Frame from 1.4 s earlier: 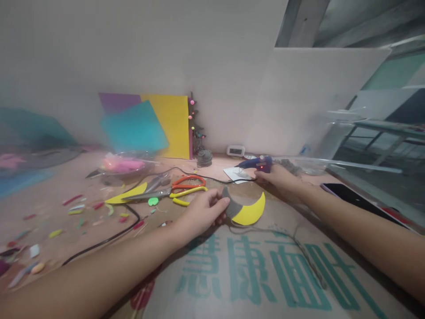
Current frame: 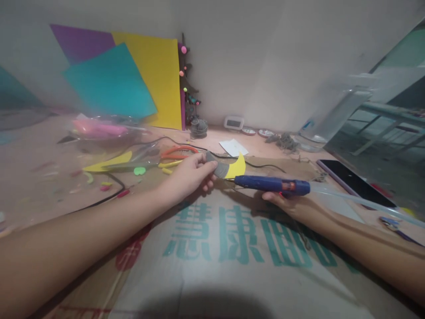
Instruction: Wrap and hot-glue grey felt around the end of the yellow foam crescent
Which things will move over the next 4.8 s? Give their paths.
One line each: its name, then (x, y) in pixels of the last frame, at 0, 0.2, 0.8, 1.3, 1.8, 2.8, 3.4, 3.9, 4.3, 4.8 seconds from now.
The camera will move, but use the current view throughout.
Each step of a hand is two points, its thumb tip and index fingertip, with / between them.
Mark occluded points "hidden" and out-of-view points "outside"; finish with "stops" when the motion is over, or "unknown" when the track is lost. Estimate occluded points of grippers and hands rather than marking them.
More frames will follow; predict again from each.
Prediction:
blue hot glue gun: (274, 185) (274, 185) (274, 185) (274, 185) (274, 184) hidden (275, 179) (276, 179) stops

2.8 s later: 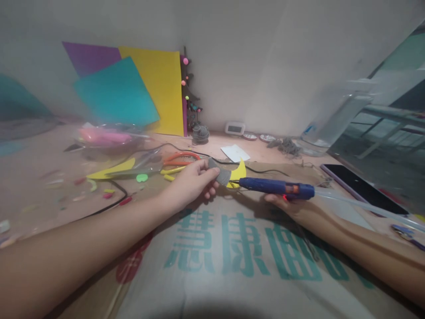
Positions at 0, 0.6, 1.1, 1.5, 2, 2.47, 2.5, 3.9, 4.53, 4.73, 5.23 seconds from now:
yellow foam crescent with grey wrapping: (234, 176) (234, 176) (235, 177) (236, 177) (237, 179) (236, 179) (237, 179) (241, 184) (242, 184) (241, 184) (241, 169)
blue hot glue gun: hidden (279, 186) (279, 185) (280, 184) (281, 182) (282, 181) (282, 181) (271, 139) (243, 133) (247, 139) (251, 141)

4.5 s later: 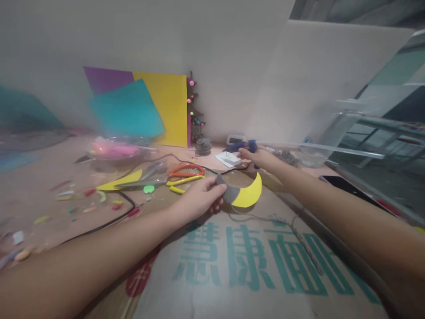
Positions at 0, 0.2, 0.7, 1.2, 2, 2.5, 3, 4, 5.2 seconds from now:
yellow foam crescent with grey wrapping: (244, 197) (244, 196) (243, 182) (238, 173) (242, 177) (243, 178) (243, 178) (243, 186) (249, 205)
blue hot glue gun: (244, 146) (247, 151) (251, 154) (253, 167) (255, 155) (250, 152) (250, 152) (247, 155) (247, 155)
left hand: (226, 186)/(224, 193) (225, 185)/(222, 193) (223, 183)/(220, 188) (222, 186)/(223, 183) (224, 186)/(223, 186) (227, 188)/(223, 187) (227, 187)/(223, 187) (227, 187)/(222, 191) (234, 196)/(229, 198)
right hand: (239, 150)/(240, 157) (244, 154)/(248, 160) (270, 166)/(266, 167) (247, 193)/(246, 189) (255, 164)/(255, 159) (251, 163)/(250, 160) (255, 163)/(256, 161) (244, 217)/(239, 216) (260, 185)/(254, 188)

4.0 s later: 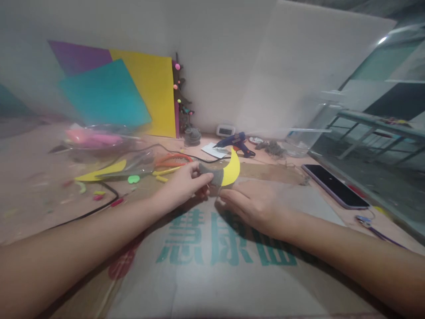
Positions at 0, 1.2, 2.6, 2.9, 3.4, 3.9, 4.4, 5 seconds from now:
yellow foam crescent with grey wrapping: (228, 174) (233, 191) (233, 170) (237, 171) (234, 174) (234, 176) (235, 174) (232, 169)
left hand: (213, 175)/(208, 178) (219, 183)/(214, 186) (215, 180)/(214, 161) (217, 185)/(224, 169) (222, 188)/(225, 168) (220, 191)/(224, 172) (220, 192)/(225, 168) (218, 174)/(212, 180)
right hand: (228, 202)/(224, 202) (245, 172)/(239, 175) (232, 177)/(235, 191) (230, 178)/(234, 197) (224, 181)/(226, 201) (222, 184)/(227, 205) (226, 182)/(228, 199) (228, 180)/(232, 194)

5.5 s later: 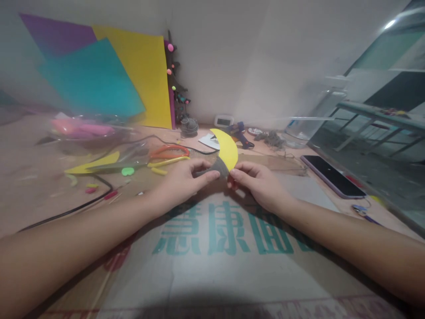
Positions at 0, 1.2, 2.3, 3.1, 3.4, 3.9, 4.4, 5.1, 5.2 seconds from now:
yellow foam crescent with grey wrapping: (227, 155) (219, 148) (223, 152) (224, 153) (230, 159) (227, 162) (225, 164) (225, 168) (225, 168)
left hand: (219, 171)/(215, 176) (219, 167)/(208, 176) (219, 170)/(212, 179) (219, 172)/(212, 180) (221, 180)/(216, 186) (218, 172)/(222, 168) (216, 167)/(209, 175) stops
right hand: (227, 171)/(230, 181) (229, 169)/(224, 173) (230, 168)/(227, 176) (226, 177)/(229, 181) (227, 173)/(227, 179) (224, 176)/(224, 185) (224, 177)/(223, 186) (220, 185)/(224, 190) (220, 185)/(224, 191)

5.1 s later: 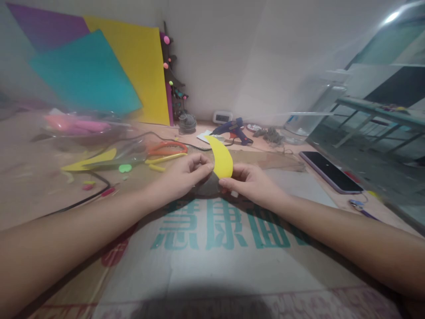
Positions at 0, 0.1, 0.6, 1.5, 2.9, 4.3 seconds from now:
yellow foam crescent with grey wrapping: (222, 164) (223, 164) (233, 153) (239, 169) (226, 154) (227, 153)
left hand: (214, 165)/(208, 174) (213, 165)/(207, 173) (216, 167)/(210, 167) (219, 180)/(214, 184) (213, 162)/(205, 172) (213, 164)/(207, 170)
right hand: (218, 181)/(222, 186) (218, 181)/(222, 187) (226, 166)/(228, 171) (224, 167)/(228, 177) (221, 178)/(223, 182) (224, 170)/(229, 178)

